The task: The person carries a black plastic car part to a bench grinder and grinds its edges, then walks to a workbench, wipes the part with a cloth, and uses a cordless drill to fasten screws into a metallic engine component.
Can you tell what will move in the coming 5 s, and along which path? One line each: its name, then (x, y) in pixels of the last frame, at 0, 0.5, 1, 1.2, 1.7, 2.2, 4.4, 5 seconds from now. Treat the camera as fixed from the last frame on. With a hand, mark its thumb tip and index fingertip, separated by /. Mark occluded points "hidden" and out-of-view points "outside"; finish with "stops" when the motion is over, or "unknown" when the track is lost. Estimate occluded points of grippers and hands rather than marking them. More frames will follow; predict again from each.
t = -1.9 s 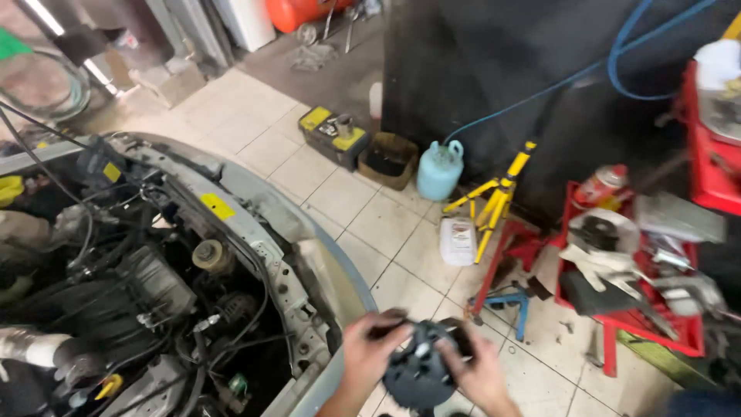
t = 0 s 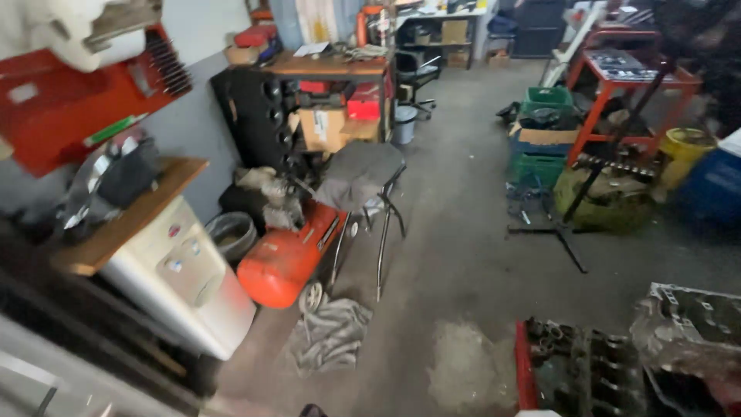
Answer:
round black plastic cover: hidden hidden (434, 174) (455, 142) (479, 82) (466, 51) (572, 26) (636, 7)

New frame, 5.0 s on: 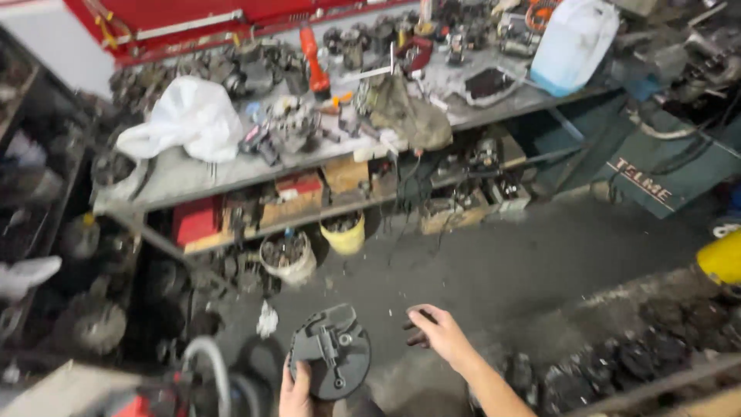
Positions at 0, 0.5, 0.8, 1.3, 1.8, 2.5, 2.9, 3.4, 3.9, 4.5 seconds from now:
round black plastic cover: (330, 353) (373, 157) (382, 112) (382, 88) (374, 84) (379, 85) (380, 87) (378, 81) (373, 85) (376, 95)
dirty olive-brown cloth: (405, 112) (405, 112) (404, 121) (390, 73) (389, 73) (393, 62) (394, 66) (395, 71) (410, 90) (410, 91)
left hand: (302, 358)/(302, 340) (356, 154)/(354, 151) (369, 109)/(366, 108) (378, 84)/(368, 86) (370, 80)/(363, 84) (370, 80)/(366, 84) (373, 81)/(368, 86) (382, 80)/(372, 80) (368, 81)/(363, 83) (363, 90)/(365, 95)
right hand: (414, 310)/(408, 311) (431, 160)/(429, 166) (442, 139)/(441, 144) (403, 112)/(399, 92) (395, 108)/(392, 97) (406, 96)/(400, 78) (417, 91)/(406, 80) (408, 96)/(393, 87) (427, 97)/(417, 93) (413, 105)/(413, 93)

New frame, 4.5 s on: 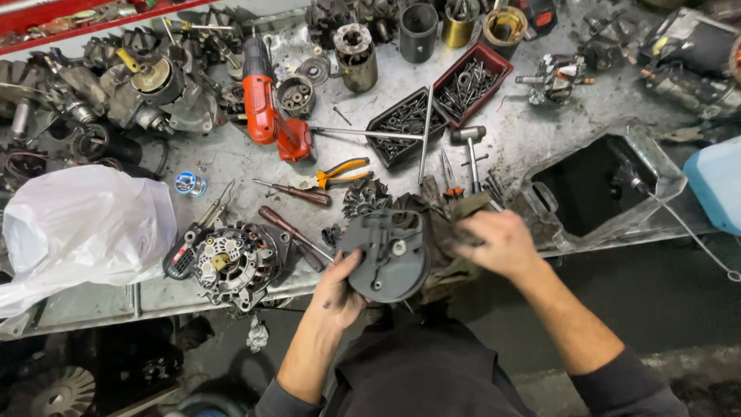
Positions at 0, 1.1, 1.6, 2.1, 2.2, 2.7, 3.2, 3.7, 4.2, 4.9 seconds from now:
round black plastic cover: (386, 255) (369, 251) (382, 248) (375, 237) (367, 234) (371, 243) (347, 268) (354, 278) (336, 278) (172, 321)
dirty olive-brown cloth: (452, 243) (430, 275) (433, 264) (420, 280) (415, 276) (420, 290) (431, 227) stops
small black voltage regulator: (332, 235) (332, 235) (332, 235) (332, 235) hidden hidden hidden hidden hidden (351, 248)
left hand: (361, 256)/(367, 236) (324, 252)/(363, 232) (361, 257)/(370, 219) (345, 245)/(359, 207) (340, 243)/(359, 207) (389, 277)/(343, 222) (374, 306)/(317, 272) (333, 306)/(312, 252) (313, 327)/(308, 305) (164, 344)/(173, 327)
right hand: (452, 258)/(455, 235) (431, 286)/(430, 263) (408, 314)/(399, 272) (386, 349)/(378, 317) (390, 323)/(388, 291) (441, 260)/(418, 243) (398, 265)/(400, 232) (389, 286)/(377, 267) (371, 292)/(354, 275) (330, 272)/(346, 249)

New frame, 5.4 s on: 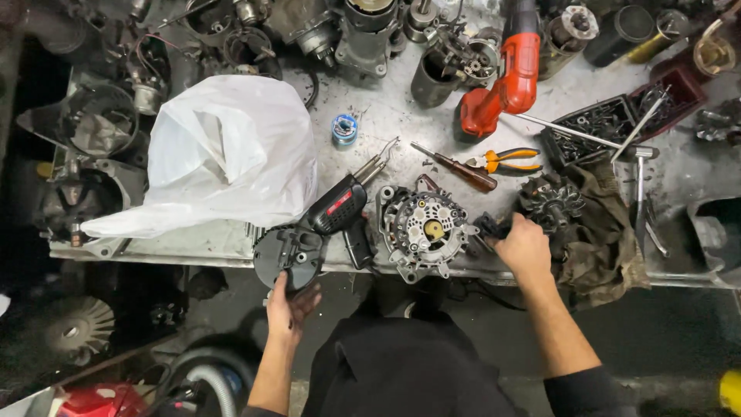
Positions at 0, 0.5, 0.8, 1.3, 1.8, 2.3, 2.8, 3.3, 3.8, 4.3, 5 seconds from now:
small black voltage regulator: (491, 229) (528, 234) (526, 258) (468, 304) (508, 314) (477, 285) (456, 262) (448, 256) (440, 255) stops
left hand: (281, 275)/(294, 273) (248, 292)/(270, 289) (282, 290)/(283, 287) (438, 309)/(439, 287) (452, 307)/(457, 292) (440, 300)/(437, 286) (455, 289)/(420, 266) (442, 280)/(397, 242) (436, 276)/(405, 226) (438, 281)/(420, 228) (441, 276)/(427, 223)
right hand: (489, 241)/(511, 224) (515, 244)/(550, 216) (511, 274)/(542, 230) (471, 330)/(490, 275) (498, 342)/(508, 276) (482, 304)/(487, 262) (468, 270)/(471, 235) (463, 260)/(467, 213) (455, 267)/(464, 225) (484, 199)/(482, 181) (430, 166)/(429, 165)

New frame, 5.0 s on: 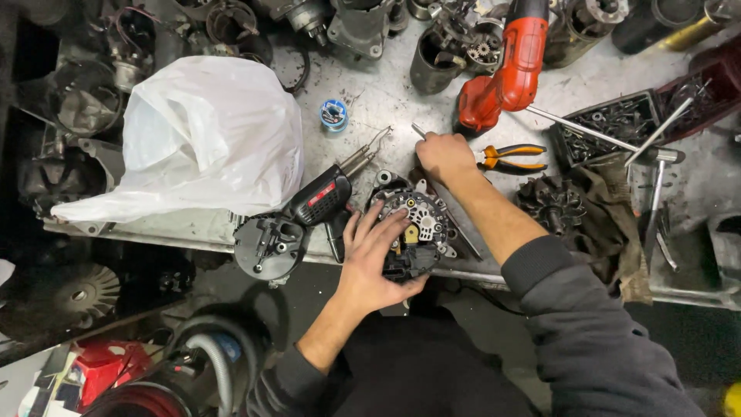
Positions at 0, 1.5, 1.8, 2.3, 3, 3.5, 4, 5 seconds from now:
right hand: (430, 155)/(429, 154) (448, 262)/(456, 251) (444, 259)/(454, 249) (459, 158)/(456, 152) (456, 149)/(453, 147) (471, 152)/(462, 141) (465, 154)/(465, 151) (475, 157)/(475, 146)

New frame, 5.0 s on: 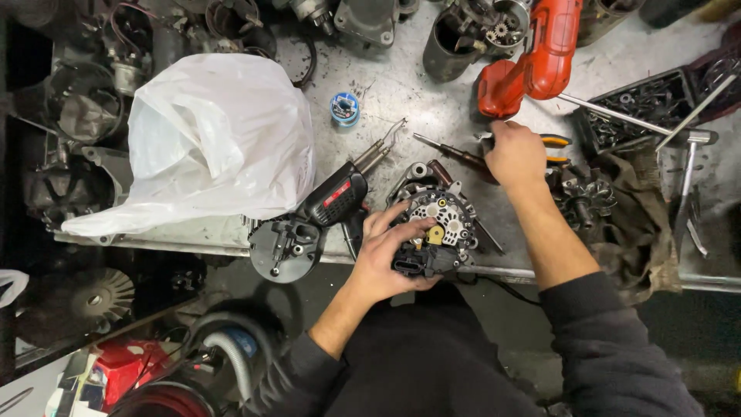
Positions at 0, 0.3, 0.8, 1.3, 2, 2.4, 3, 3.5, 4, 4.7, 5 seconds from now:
small screw: hidden hidden (478, 240) (465, 248) (465, 252) (464, 253) (464, 259) (464, 254) hidden hidden hidden
small screw: hidden hidden hidden hidden hidden hidden hidden hidden hidden (446, 190) (407, 234)
left hand: (434, 275)/(422, 232) (434, 276)/(424, 233) (433, 273)/(423, 230) (435, 272)/(427, 230) (437, 274)/(430, 231) (437, 274)/(431, 233) (437, 274)/(434, 229) (435, 275)/(431, 232) (431, 275)/(424, 231) (433, 276)/(422, 230) (433, 282)/(395, 195)
right hand: (492, 147)/(492, 135) (489, 148)/(486, 135) (485, 233)/(483, 223) (468, 261)/(471, 249) (472, 268)/(474, 250) (489, 280)/(471, 253) (473, 271)/(476, 255) (479, 273)/(473, 255) (496, 161)/(494, 158) (453, 195)/(459, 178) (422, 245)/(415, 230)

